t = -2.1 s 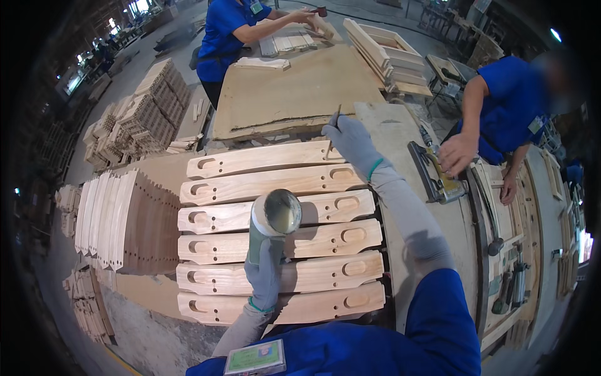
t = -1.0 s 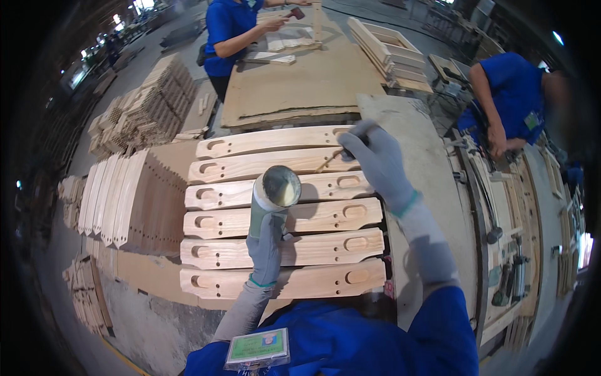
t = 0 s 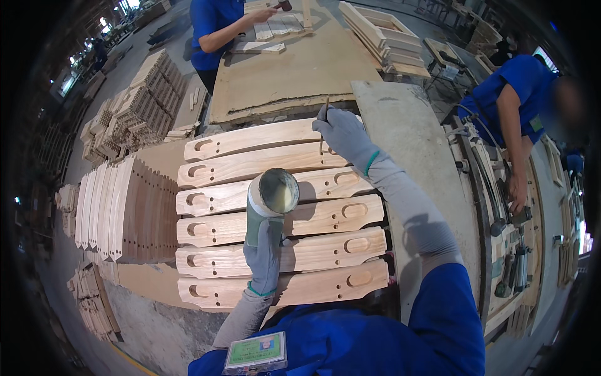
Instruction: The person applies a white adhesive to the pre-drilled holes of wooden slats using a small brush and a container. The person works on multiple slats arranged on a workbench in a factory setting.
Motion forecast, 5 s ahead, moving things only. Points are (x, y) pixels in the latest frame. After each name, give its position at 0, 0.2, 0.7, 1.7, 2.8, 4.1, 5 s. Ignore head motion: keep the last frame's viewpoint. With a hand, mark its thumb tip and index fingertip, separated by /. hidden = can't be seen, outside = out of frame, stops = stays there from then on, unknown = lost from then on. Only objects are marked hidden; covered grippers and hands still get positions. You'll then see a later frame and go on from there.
green-handled glue cup: (273, 194) (273, 195) (269, 194) (265, 227) (254, 207) (274, 229) (268, 215)
thin wooden glue brush: (324, 125) (325, 133) (334, 138) (360, 297) (335, 152) (367, 271) (349, 204)
left hand: (265, 226)/(268, 219) (265, 229)/(266, 221) (260, 226)/(269, 222) (245, 269)/(251, 251) (259, 243)/(257, 229) (256, 267)/(256, 242) (264, 249)/(263, 238)
right hand: (316, 125)/(324, 125) (318, 129)/(326, 129) (330, 129)/(334, 132) (354, 307)/(359, 303) (329, 151)/(338, 152) (359, 280)/(367, 274) (339, 206)/(350, 208)

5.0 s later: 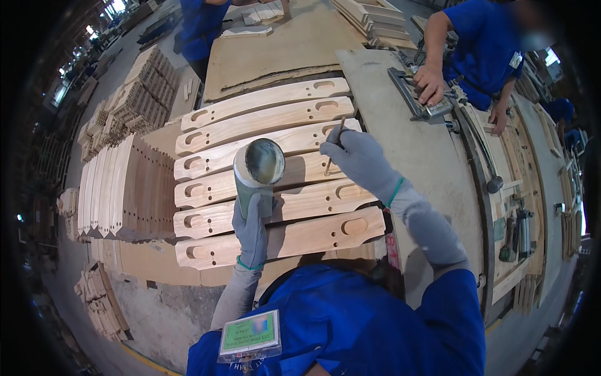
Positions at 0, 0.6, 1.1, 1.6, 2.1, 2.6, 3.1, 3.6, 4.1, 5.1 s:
green-handled glue cup: (259, 165) (259, 166) (259, 166) (268, 172) (261, 180) (267, 178) (264, 177) (264, 178) (266, 177) (267, 202)
thin wooden glue brush: (335, 146) (326, 138) (332, 145) (352, 187) (354, 246) (362, 181) (340, 186) (338, 179) (340, 188) (356, 250)
left hand: (256, 198)/(255, 189) (255, 199)/(255, 189) (255, 199)/(254, 190) (260, 214)/(256, 194) (252, 224)/(247, 202) (260, 213)/(260, 201) (259, 210)/(257, 200) (259, 211)/(260, 202) (260, 211)/(258, 199) (261, 238)/(260, 225)
right hand: (325, 147)/(337, 151) (318, 141)/(327, 140) (326, 145)/(330, 145) (339, 193)/(342, 186) (348, 260)/(346, 248) (356, 176)/(358, 181) (333, 190)/(337, 188) (326, 183)/(335, 184) (334, 193)/(338, 190) (367, 260)/(363, 250)

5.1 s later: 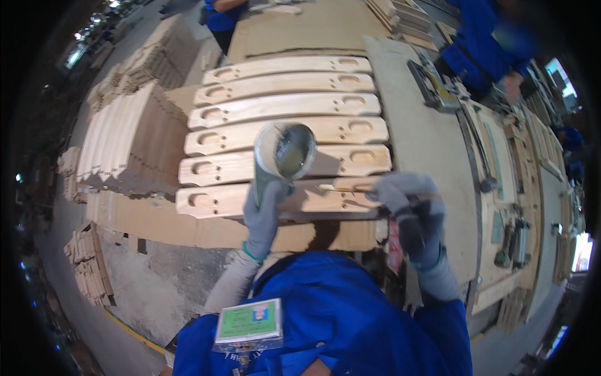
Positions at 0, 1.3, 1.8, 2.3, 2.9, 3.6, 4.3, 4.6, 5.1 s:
green-handled glue cup: (285, 152) (283, 144) (284, 144) (285, 146) (304, 165) (187, 207) (110, 269) (100, 268) (85, 242)
thin wooden glue brush: (377, 192) (367, 179) (377, 178) (380, 177) (382, 196) (253, 223) (107, 281) (92, 272) (75, 241)
left hand: (272, 188)/(273, 175) (274, 177)/(274, 167) (275, 177)/(275, 167) (273, 178)/(273, 166) (279, 199)/(281, 181) (186, 247)/(193, 229) (116, 294)/(113, 283) (107, 293)/(104, 282) (88, 264)/(87, 256)
right hand: (387, 204)/(384, 193) (360, 192)/(353, 184) (369, 186)/(361, 182) (371, 181)/(367, 179) (364, 193)/(382, 188) (256, 238)/(255, 232) (109, 287)/(106, 284) (94, 276)/(91, 275) (76, 244)/(73, 242)

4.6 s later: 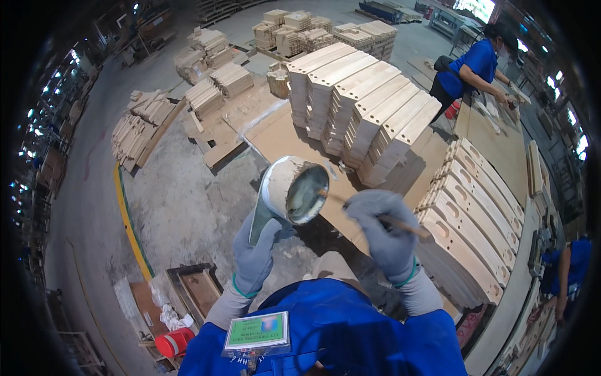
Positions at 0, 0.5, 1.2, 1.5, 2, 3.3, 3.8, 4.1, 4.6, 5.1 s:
green-handled glue cup: (294, 191) (263, 134) (282, 88) (287, 50) (324, 55) (318, 38) (321, 58) (313, 55) (292, 43) (279, 50)
thin wooden glue brush: (374, 214) (319, 136) (328, 81) (383, 71) hidden hidden (351, 61) (338, 57) (296, 64) (275, 60)
row of drilled wooden slats: (364, 89) (364, 89) (364, 89) (364, 89) (371, 92) (376, 85) stops
left hand: (273, 224)/(272, 207) (245, 158)/(246, 148) (258, 100)/(261, 95) (268, 59)/(273, 59) (306, 52)/(316, 56) (296, 38)/(303, 40) (293, 57)/(298, 63) (284, 59)/(288, 64) (268, 53)/(273, 59) (258, 61)/(262, 66)
right hand: (358, 217)/(360, 214) (311, 139)/(310, 133) (319, 84)/(324, 76) (369, 76)/(365, 67) (425, 128)/(440, 132) (459, 123)/(472, 122) (339, 60)/(342, 56) (329, 56)/(333, 52) (289, 70)/(296, 63) (272, 63)/(277, 61)

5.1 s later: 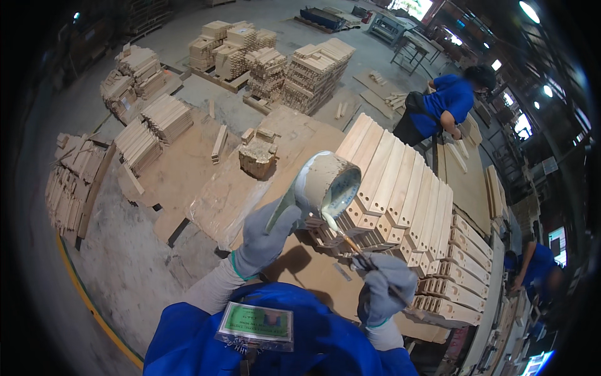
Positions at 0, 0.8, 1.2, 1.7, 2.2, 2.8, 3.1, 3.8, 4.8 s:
green-handled glue cup: (326, 185) (238, 186) (241, 186) (247, 184) (260, 183) (296, 193) (269, 185) (259, 184) (281, 185)
thin wooden glue brush: (366, 258) (348, 167) (355, 171) (347, 170) (353, 172) (343, 262) (366, 196) (375, 185) (379, 188)
left hand: (293, 211)/(296, 213) (217, 220)/(218, 208) (218, 213)/(221, 207) (222, 209)/(226, 203) (233, 205)/(241, 200) (268, 218)/(276, 217) (246, 212)/(253, 209) (236, 209)/(243, 205) (255, 209)/(264, 207)
right hand: (372, 273)/(376, 268) (334, 164)/(338, 173) (343, 167)/(346, 178) (333, 170)/(338, 180) (342, 167)/(343, 174) (332, 261)/(336, 262) (376, 189)/(376, 191) (363, 181)/(365, 191) (379, 185)/(378, 183)

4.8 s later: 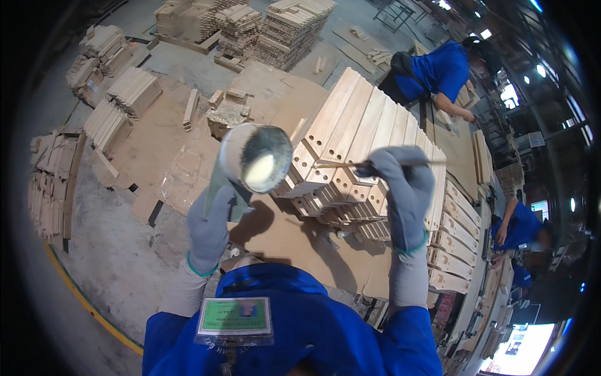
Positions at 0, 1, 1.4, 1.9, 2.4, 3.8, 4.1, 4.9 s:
green-handled glue cup: (255, 159) (289, 162) (258, 152) (253, 151) (252, 152) (249, 148) (251, 149) (324, 178)
thin wooden glue brush: (380, 164) (396, 219) (388, 170) (386, 173) (380, 165) (368, 163) (365, 160) (382, 261)
left hand: (226, 192)/(237, 187) (261, 194)/(266, 190) (233, 185)/(238, 176) (227, 184)/(233, 176) (223, 186)/(227, 173) (222, 180)/(231, 169) (224, 180)/(233, 173) (286, 205)/(292, 200)
right hand: (381, 160)/(380, 157) (402, 221)/(407, 223) (374, 166)/(373, 172) (372, 170)/(372, 177) (366, 162)/(367, 173) (350, 162)/(352, 164) (348, 161)/(351, 165) (369, 268)/(368, 265)

